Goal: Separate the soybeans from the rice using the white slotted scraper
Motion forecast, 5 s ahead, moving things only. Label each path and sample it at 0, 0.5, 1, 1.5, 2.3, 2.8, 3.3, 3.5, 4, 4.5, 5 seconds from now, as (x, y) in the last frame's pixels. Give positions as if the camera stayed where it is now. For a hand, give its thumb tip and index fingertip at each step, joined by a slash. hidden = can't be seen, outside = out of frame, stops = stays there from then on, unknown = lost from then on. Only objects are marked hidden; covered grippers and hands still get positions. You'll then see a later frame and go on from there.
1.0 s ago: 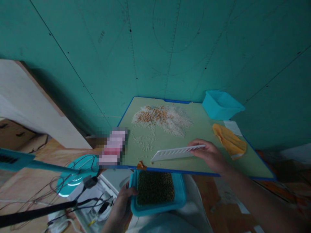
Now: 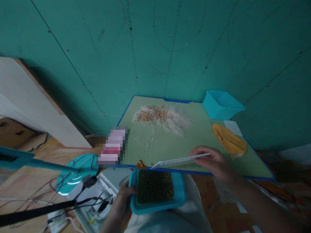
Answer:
white slotted scraper: (180, 161) (178, 159) (178, 162) (178, 155) (183, 142) (183, 135) (191, 125) (186, 128) (184, 131) (180, 140) (176, 143)
right hand: (193, 158)/(191, 158) (189, 158)/(187, 158) (190, 161)/(188, 162) (189, 154)/(188, 154) (193, 143)/(194, 140) (194, 135)/(194, 132) (200, 127)/(201, 125) (195, 128)/(196, 125) (194, 131)/(195, 128) (191, 140)/(192, 136) (188, 143)/(188, 139)

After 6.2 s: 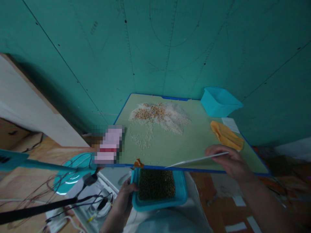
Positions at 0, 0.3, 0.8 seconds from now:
white slotted scraper: (195, 161) (179, 145) (153, 150)
right hand: (211, 156)/(211, 156) (191, 146)/(192, 143) (163, 151)/(164, 148)

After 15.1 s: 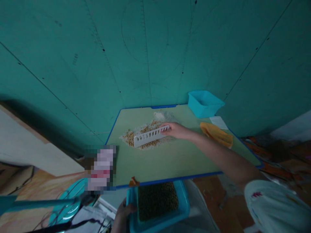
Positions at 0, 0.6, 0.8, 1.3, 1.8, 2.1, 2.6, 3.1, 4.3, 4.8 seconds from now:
white slotted scraper: (152, 136) (168, 123) (174, 122) (160, 136) (159, 143) (157, 146) (158, 147) (158, 148) (159, 157) (160, 165)
pile of soybeans and rice: (150, 130) (150, 136) (150, 136) (150, 132) (151, 131) (152, 132) stops
left hand: (135, 207)/(133, 202) (138, 209)/(137, 199) (138, 206)/(138, 196) (135, 210)/(132, 204) (137, 206)/(138, 196) stops
right hand: (161, 134)/(158, 132) (178, 124)/(178, 124) (184, 123)/(184, 124) (169, 135)/(169, 135) (168, 141)/(168, 141) (167, 144)/(167, 146) (168, 146)/(167, 147) (169, 148)/(167, 148) (170, 156)/(170, 158) (172, 163)/(173, 165)

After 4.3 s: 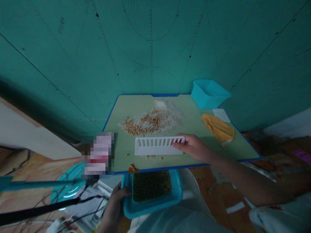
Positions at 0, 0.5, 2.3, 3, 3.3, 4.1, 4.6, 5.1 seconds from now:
white slotted scraper: (159, 146) (160, 153) (159, 157) (157, 157) (157, 161) (169, 150) (167, 156) (168, 163)
blue tray of beans: (152, 192) (152, 192) (135, 192) (140, 194) (141, 193) (147, 191) stops
left hand: (132, 193)/(134, 182) (133, 192)/(135, 181) (112, 197)/(105, 192) (120, 197)/(124, 178) (121, 197)/(125, 179) (126, 195)/(130, 179) (128, 194)/(132, 175) (128, 194)/(132, 179)
right hand: (172, 145)/(170, 147) (173, 152)/(173, 154) (173, 158)/(169, 158) (171, 158)/(168, 159) (171, 161)/(169, 162) (182, 152)/(179, 153) (180, 157)/(178, 160) (182, 164)/(180, 166)

